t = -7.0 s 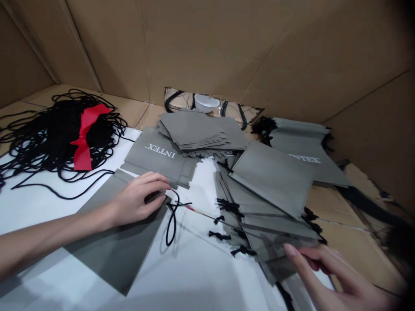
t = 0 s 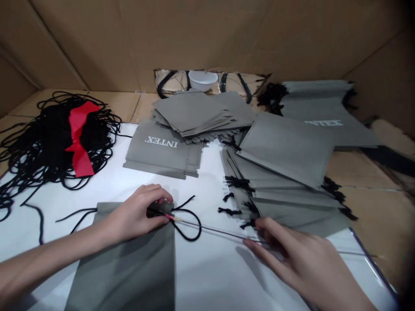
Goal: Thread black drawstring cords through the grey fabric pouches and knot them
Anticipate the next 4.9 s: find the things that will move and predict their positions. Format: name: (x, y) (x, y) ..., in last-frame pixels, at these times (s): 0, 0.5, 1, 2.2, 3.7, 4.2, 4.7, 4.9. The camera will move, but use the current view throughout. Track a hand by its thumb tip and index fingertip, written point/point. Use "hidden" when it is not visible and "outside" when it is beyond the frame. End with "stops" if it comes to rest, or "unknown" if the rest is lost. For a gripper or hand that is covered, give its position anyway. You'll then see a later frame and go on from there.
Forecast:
grey fabric pouch: (126, 263) (132, 266) (140, 251) stops
black drawstring cord: (174, 213) (172, 223) (176, 222) (177, 217) stops
long metal threading needle: (259, 241) (255, 246) (270, 243) (263, 250) (267, 237) (267, 238) stops
left hand: (166, 214)/(170, 205) (170, 224)/(174, 211) (160, 216)/(168, 212) (161, 206)/(169, 211) (164, 208)/(175, 205) stops
right hand: (251, 240)/(259, 233) (196, 228)/(200, 237) (221, 229)/(227, 246) (220, 233)/(221, 247) (235, 229)/(244, 243) unknown

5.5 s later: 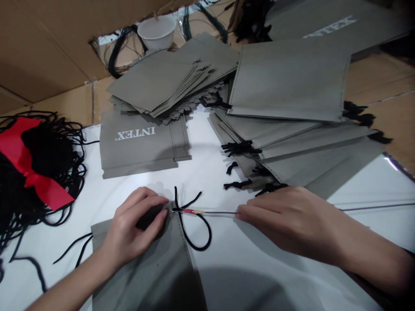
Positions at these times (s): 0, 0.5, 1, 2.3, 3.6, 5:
grey fabric pouch: (147, 272) (142, 275) (146, 277) (136, 296) (141, 310) outside
black drawstring cord: (180, 213) (176, 214) (176, 213) (173, 223) (176, 233) (169, 253)
long metal threading needle: (289, 211) (285, 210) (290, 214) (292, 223) (274, 211) (262, 215)
left hand: (161, 211)/(170, 202) (160, 207)/(162, 205) (162, 207)/(161, 201) (168, 221)/(161, 213) (166, 237)/(170, 224) (166, 242)/(152, 247)
right hand: (252, 208)/(249, 222) (253, 215)/(251, 216) (261, 220)/(242, 216) (240, 223)/(236, 232) (231, 219)/(233, 221) (220, 231)/(232, 240)

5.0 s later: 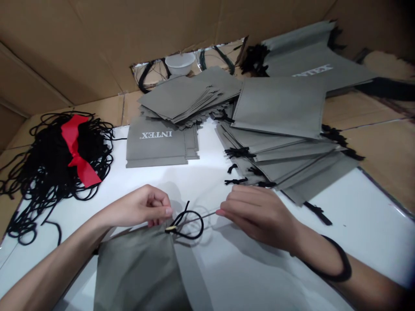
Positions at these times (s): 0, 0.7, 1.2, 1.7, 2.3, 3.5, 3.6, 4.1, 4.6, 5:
grey fabric pouch: (139, 276) (159, 278) (168, 274) (193, 250) (192, 254) (194, 254) (192, 253) (184, 250) (201, 244) (214, 222)
black drawstring cord: (179, 223) (196, 227) (197, 212) (226, 187) (124, 230) (120, 239) (120, 239) (117, 241) (128, 237) (140, 203)
long metal threading needle: (253, 197) (262, 212) (255, 187) (263, 177) (249, 180) (239, 189) (238, 188) (232, 194) (223, 199) (232, 178)
left hand: (178, 213)/(165, 220) (189, 226)/(174, 238) (190, 214)/(175, 222) (193, 200)/(186, 206) (179, 205)/(170, 213) (183, 210)/(174, 218) (183, 209)/(174, 217) (179, 211)/(168, 219) (181, 197)/(181, 208) (165, 191)/(164, 192)
right hand: (220, 208)/(230, 218) (218, 223)/(216, 232) (236, 193)/(246, 200) (247, 181)/(254, 190) (243, 185)/(250, 190) (237, 191)/(239, 196) (236, 192)/(237, 196) (229, 197)/(232, 200) (234, 201)/(232, 202) (247, 178)/(250, 181)

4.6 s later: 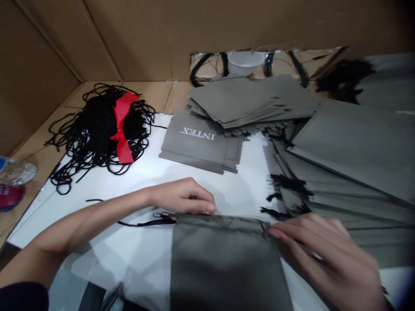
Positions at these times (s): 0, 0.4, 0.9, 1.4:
grey fabric pouch: (226, 266) (248, 250) (241, 241) (240, 241)
black drawstring cord: (148, 224) (170, 198) (179, 188) (173, 189)
long metal threading needle: (261, 229) (278, 209) (303, 208) (303, 209)
left hand: (218, 211)/(210, 219) (199, 196)/(195, 195) (191, 165)/(189, 167) (196, 181)/(195, 175)
right hand: (273, 236)/(273, 236) (301, 218)/(303, 222) (305, 211)/(308, 220) (309, 214)/(312, 222)

